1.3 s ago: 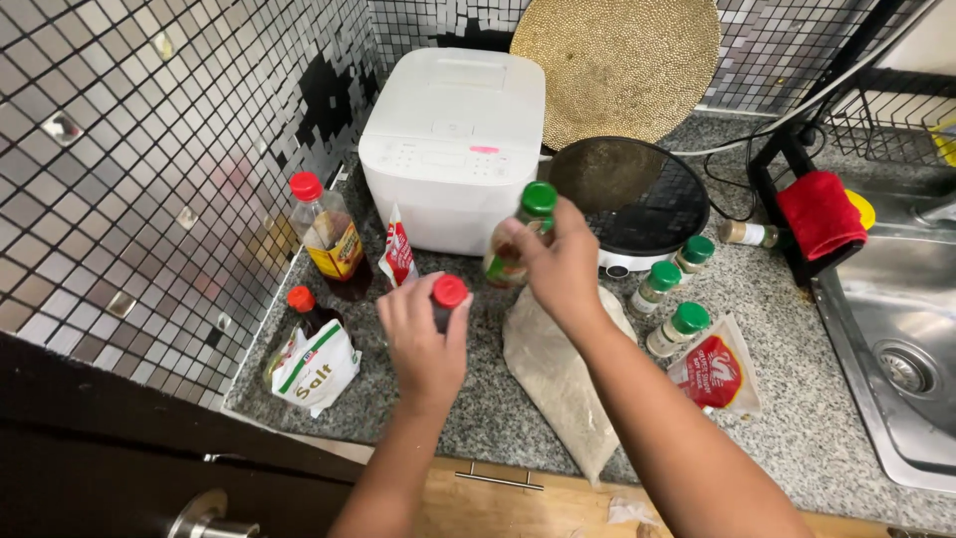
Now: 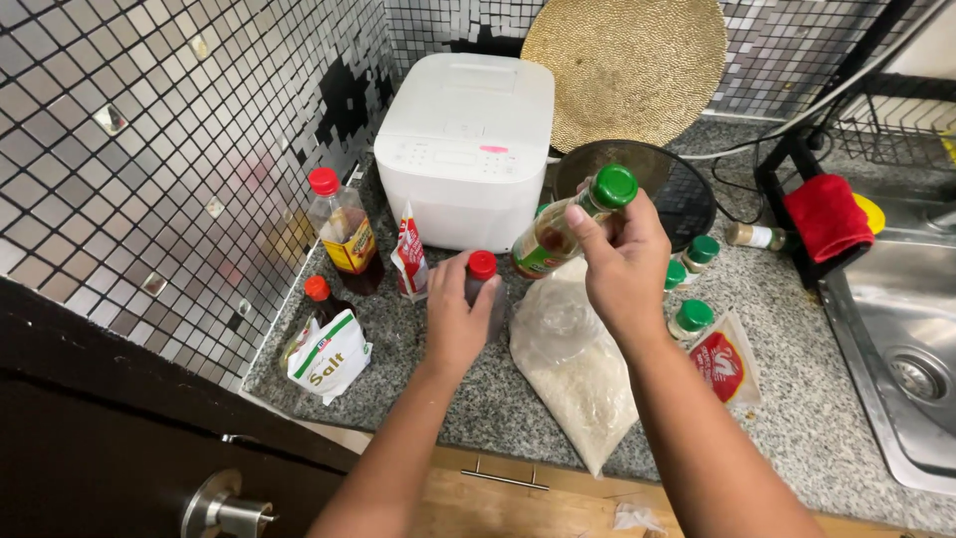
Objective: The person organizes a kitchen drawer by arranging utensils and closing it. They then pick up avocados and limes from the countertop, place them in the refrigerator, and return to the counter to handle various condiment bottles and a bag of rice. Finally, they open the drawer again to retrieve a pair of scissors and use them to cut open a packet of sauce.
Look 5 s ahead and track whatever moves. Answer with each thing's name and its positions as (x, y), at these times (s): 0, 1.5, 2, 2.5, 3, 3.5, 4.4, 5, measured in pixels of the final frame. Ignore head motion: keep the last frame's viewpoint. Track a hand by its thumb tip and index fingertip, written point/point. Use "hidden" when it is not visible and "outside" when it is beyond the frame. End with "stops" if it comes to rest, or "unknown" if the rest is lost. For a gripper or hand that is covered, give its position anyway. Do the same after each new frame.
glass bottle with green cap: (568, 227) (521, 209) (483, 199) (381, 145) (352, 196) (349, 228) (338, 243) (338, 243)
unlabeled plastic bottle of dark sauce: (484, 299) (467, 310) (467, 310) (456, 288) (369, 292) (350, 285) (372, 292) (422, 323)
red bottle cap: (481, 265) (470, 275) (470, 275) (458, 267) (357, 264) (335, 260) (356, 252) (404, 299)
red and white soy sauce pouch: (409, 254) (423, 269) (478, 254) (455, 260) stops
left hand: (494, 280)/(475, 252) (401, 269)/(409, 262) (447, 257)/(460, 256) (465, 297)/(437, 258) (370, 282)/(342, 264) (348, 278)/(322, 263) (363, 274)/(341, 252) (440, 331)/(424, 286)
right hand: (572, 211)/(588, 191) (538, 208)/(556, 188) (521, 199)/(540, 178) (464, 145)/(483, 109) (374, 175)/(384, 154) (353, 208)/(365, 190) (383, 217)/(381, 197) (408, 321)/(400, 285)

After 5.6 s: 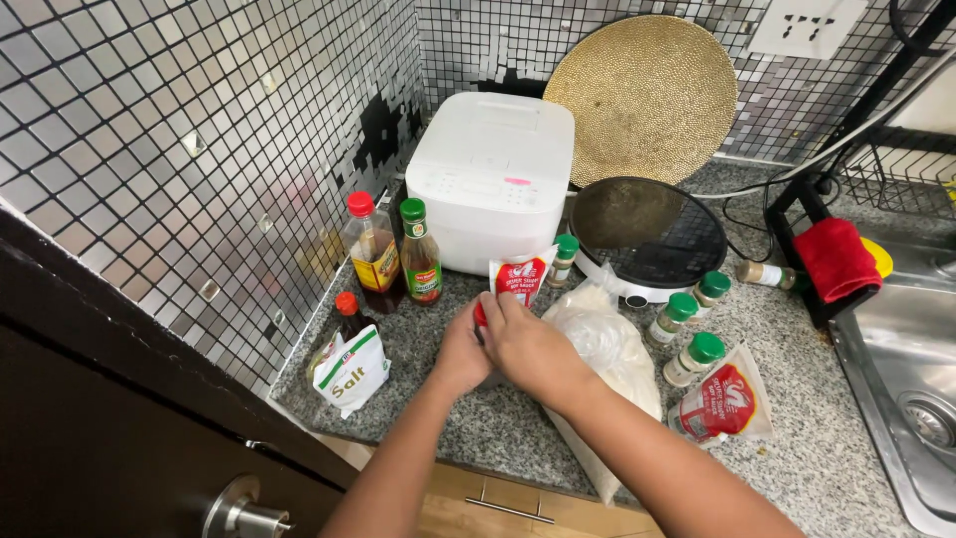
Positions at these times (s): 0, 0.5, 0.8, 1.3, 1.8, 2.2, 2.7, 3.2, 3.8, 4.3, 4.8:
unlabeled plastic bottle of dark sauce: (485, 344) (487, 351) (491, 354) (492, 350) (484, 336) (468, 315) (470, 308) (468, 311) (468, 314) stops
red bottle cap: (481, 314) (480, 312) (481, 314) (505, 300) (519, 306) (496, 363) (510, 356) (498, 358) stops
red and white soy sauce pouch: (520, 279) (520, 279) (520, 279) (520, 279) (520, 279) (520, 279) (520, 279) (520, 279) (519, 287) (529, 268) (559, 295)
left hand: (503, 328)/(504, 306) (504, 330)/(502, 310) (518, 346)/(506, 306) (516, 348)/(508, 326) (506, 341)/(495, 315) (494, 329)/(452, 277) (490, 321)/(460, 285) (488, 326)/(445, 274) (487, 330)/(450, 284) (495, 331)/(437, 279) (558, 338)/(523, 281)
right hand: (489, 335)/(489, 294) (480, 326)/(494, 309) (483, 312)/(498, 304) (512, 284)/(502, 304) (523, 285)/(517, 296) (501, 345)/(496, 353) (516, 347)/(511, 347) (534, 296)/(528, 262) (546, 277)/(547, 264) (552, 242)/(558, 249) (580, 232)/(585, 249)

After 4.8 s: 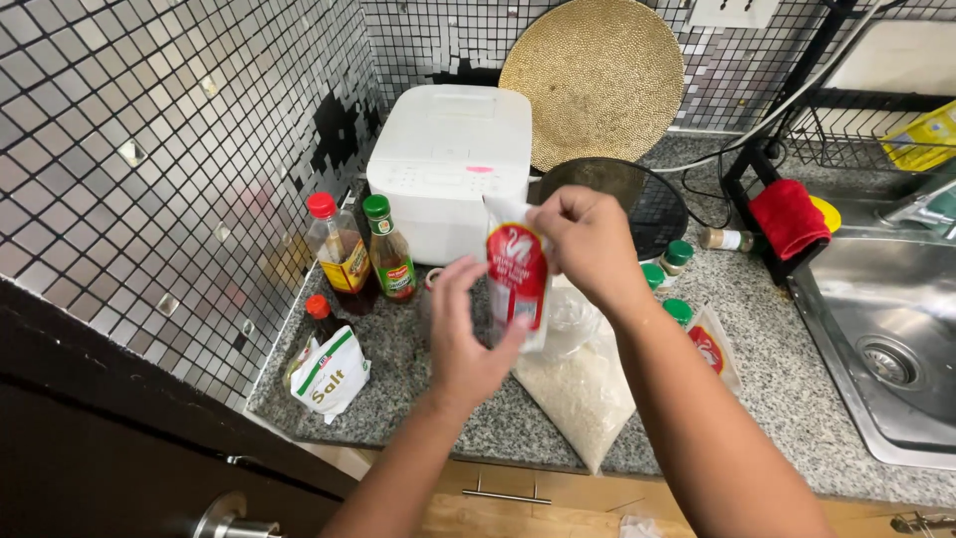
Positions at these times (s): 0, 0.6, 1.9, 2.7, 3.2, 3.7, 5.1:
red and white soy sauce pouch: (517, 276) (519, 301) (513, 372) (540, 350) (603, 374) (694, 364) (777, 487)
left hand: (522, 320)/(480, 266) (539, 327)/(476, 254) (520, 323)/(525, 323) (527, 320)/(521, 324) (584, 312)/(579, 326) (662, 305)/(661, 315) (728, 423)/(704, 357)
right hand: (533, 211)/(540, 228) (559, 243)/(547, 262) (526, 311)/(533, 306) (530, 305)/(538, 310) (594, 300)/(600, 298) (686, 309)/(687, 292) (762, 405)/(761, 389)

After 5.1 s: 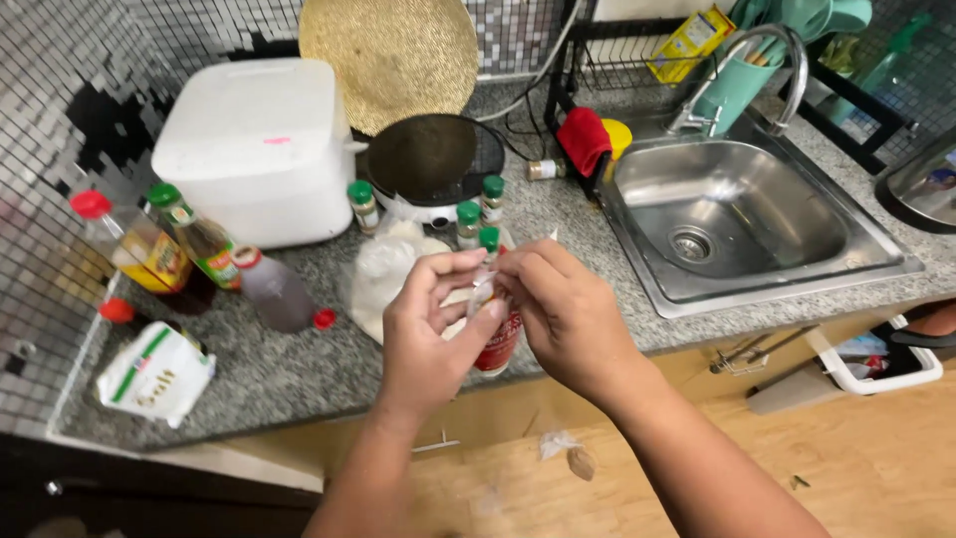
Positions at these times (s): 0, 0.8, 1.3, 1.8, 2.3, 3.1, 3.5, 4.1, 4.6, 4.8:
red and white soy sauce pouch: (494, 332) (601, 426) (458, 441) (350, 494) (352, 485) (353, 463) (343, 460) (331, 476) outside outside
wood-front kitchen drawer with metal handle: (426, 427) (426, 427) (426, 427) (426, 427) (426, 427) (426, 427) (426, 427) (399, 431) (418, 506) (424, 524)
left hand: (497, 306)/(476, 259) (605, 430)/(579, 360) (488, 471)/(472, 428) (373, 516)/(352, 479) (369, 503)/(348, 470) (369, 483)/(347, 456) (361, 478)/(338, 454) (352, 494)/(324, 469) outside/(315, 537) outside
right hand: (510, 282)/(502, 269) (644, 414)/(643, 408) (531, 488)/(520, 452) (423, 524)/(408, 493) (410, 474)/(390, 436) (416, 448)/(408, 400) (418, 448)/(408, 400) (421, 453)/(411, 421) outside outside

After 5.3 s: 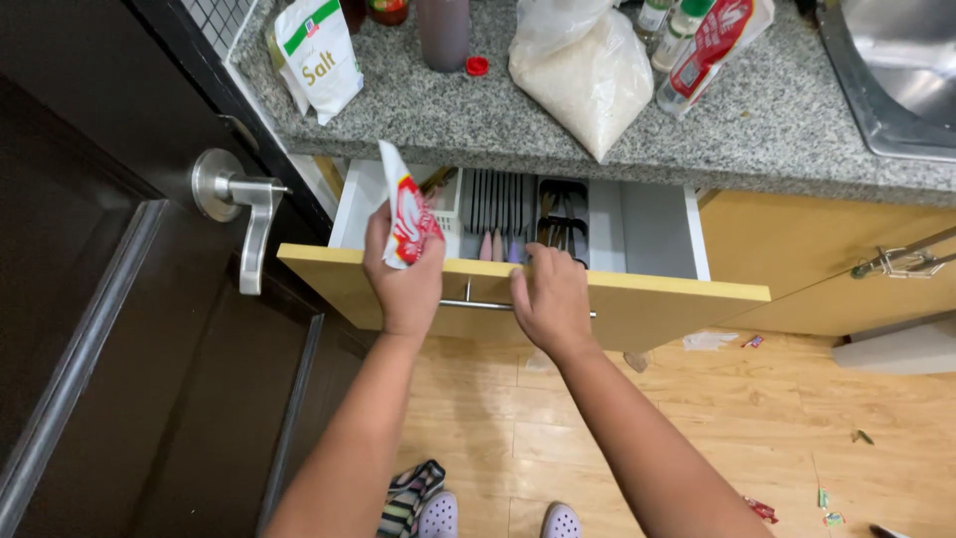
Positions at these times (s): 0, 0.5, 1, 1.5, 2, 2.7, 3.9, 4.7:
red and white soy sauce pouch: (408, 215) (376, 200) (367, 204) (349, 191) (349, 183) (350, 203) (361, 217) (361, 222)
wood-front kitchen drawer with metal handle: (523, 272) (518, 284) (493, 289) (481, 302) (453, 281) stops
left hand: (432, 229)/(409, 197) (397, 218)/(375, 186) (383, 225)/(364, 190) (365, 214)/(347, 178) (367, 203)/(348, 177) (364, 221)/(348, 193) (374, 236)/(361, 208) (374, 241)/(362, 213)
right hand: (521, 269)/(530, 249) (489, 258)/(513, 259) (442, 277)/(466, 264) (428, 309)/(453, 276) (422, 254)/(414, 221) (408, 250)/(404, 241) (405, 288)/(398, 285) (391, 289)/(388, 277)

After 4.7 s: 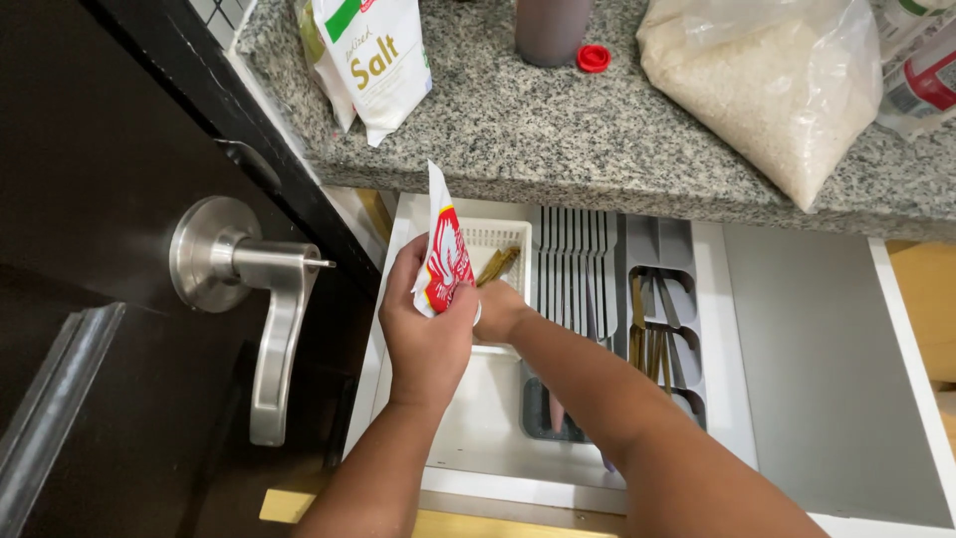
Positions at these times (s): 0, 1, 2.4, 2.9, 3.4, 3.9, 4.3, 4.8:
red and white soy sauce pouch: (444, 254) (445, 253) (454, 256) (458, 234) (458, 259) (484, 289) (496, 283) (511, 264)
wood-front kitchen drawer with metal handle: (642, 400) (642, 400) (642, 400) (642, 400) (675, 455) (706, 465) (714, 392) (716, 297)
pink-handled scissors: hidden hidden hidden hidden (647, 401) (674, 405) (677, 280) (676, 238)
left hand: (465, 284)/(445, 238) (464, 284)/(445, 239) (472, 283)/(455, 239) (476, 265)/(455, 221) (480, 287)/(451, 242) (508, 308)/(478, 265) (525, 303)/(490, 252) (537, 286)/(507, 236)
right hand: (457, 329)/(449, 310) (438, 328)/(421, 308) (447, 302)/(434, 289) (514, 357)/(493, 338) (638, 497)/(607, 456) (659, 523)/(636, 512) (658, 372)/(635, 364) (654, 330)/(641, 322)

